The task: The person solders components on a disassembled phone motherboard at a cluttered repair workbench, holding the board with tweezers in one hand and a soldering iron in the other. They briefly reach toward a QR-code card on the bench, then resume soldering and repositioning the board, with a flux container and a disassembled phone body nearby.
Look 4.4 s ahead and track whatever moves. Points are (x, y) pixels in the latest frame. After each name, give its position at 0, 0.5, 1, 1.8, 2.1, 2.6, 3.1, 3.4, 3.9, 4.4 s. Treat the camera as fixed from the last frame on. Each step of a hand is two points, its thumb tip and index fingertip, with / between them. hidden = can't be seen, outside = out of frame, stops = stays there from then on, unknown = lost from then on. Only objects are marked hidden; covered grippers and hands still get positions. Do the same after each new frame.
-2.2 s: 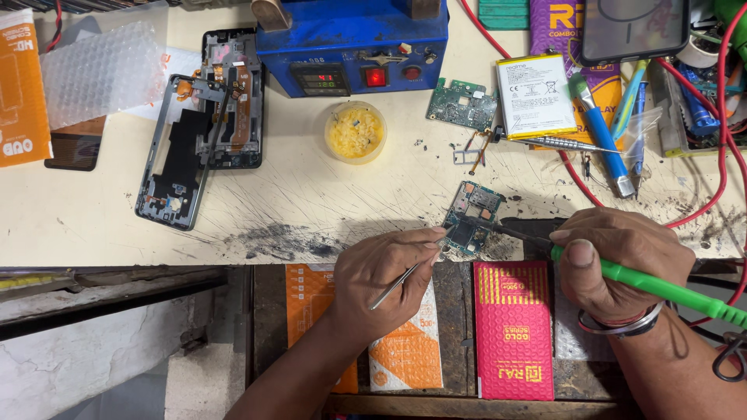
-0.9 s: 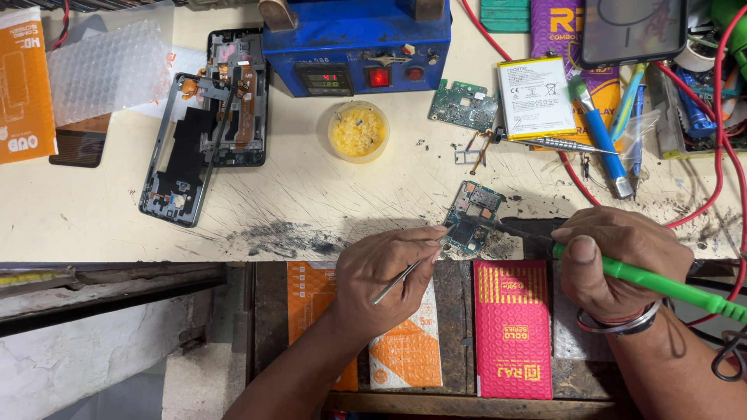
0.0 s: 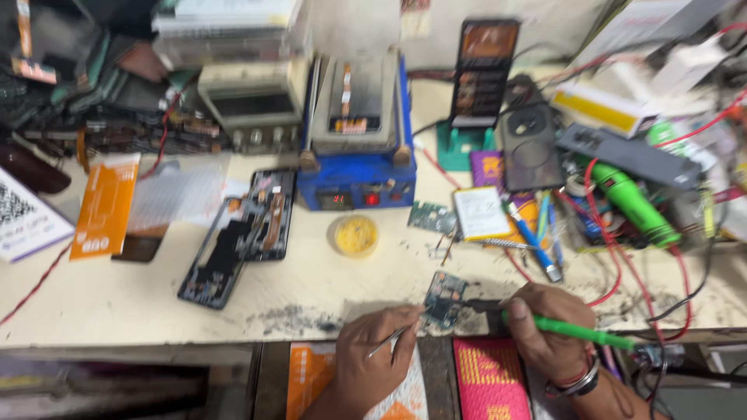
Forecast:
green soldering iron: (551, 325) (545, 321) (549, 318) (556, 330) (557, 324) (561, 328) (561, 332) stops
metal tweezers: (393, 335) (393, 331) (399, 332) (396, 342) (399, 338) (398, 342) (398, 344) (399, 346) stops
right hand: (516, 298)/(518, 309) (512, 298)/(513, 308) (518, 294)/(521, 303) (523, 302)/(530, 312) (524, 298)/(528, 306) (529, 300)/(535, 310) (531, 305)/(535, 314) (534, 305)/(539, 314) stops

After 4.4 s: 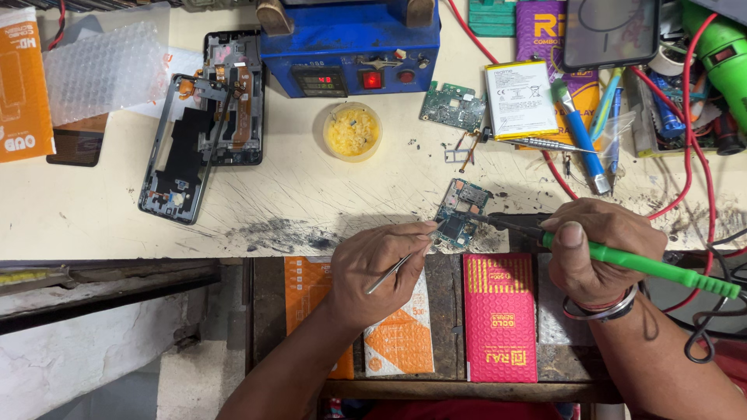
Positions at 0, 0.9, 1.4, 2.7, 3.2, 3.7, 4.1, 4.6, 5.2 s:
green soldering iron: (603, 253) (600, 256) (599, 255) (589, 270) stops
right hand: (574, 220)/(575, 232) (572, 223)/(573, 232) (568, 223)/(572, 232) (555, 234)/(563, 235) (551, 229)/(562, 232) (554, 229)/(564, 230) stops

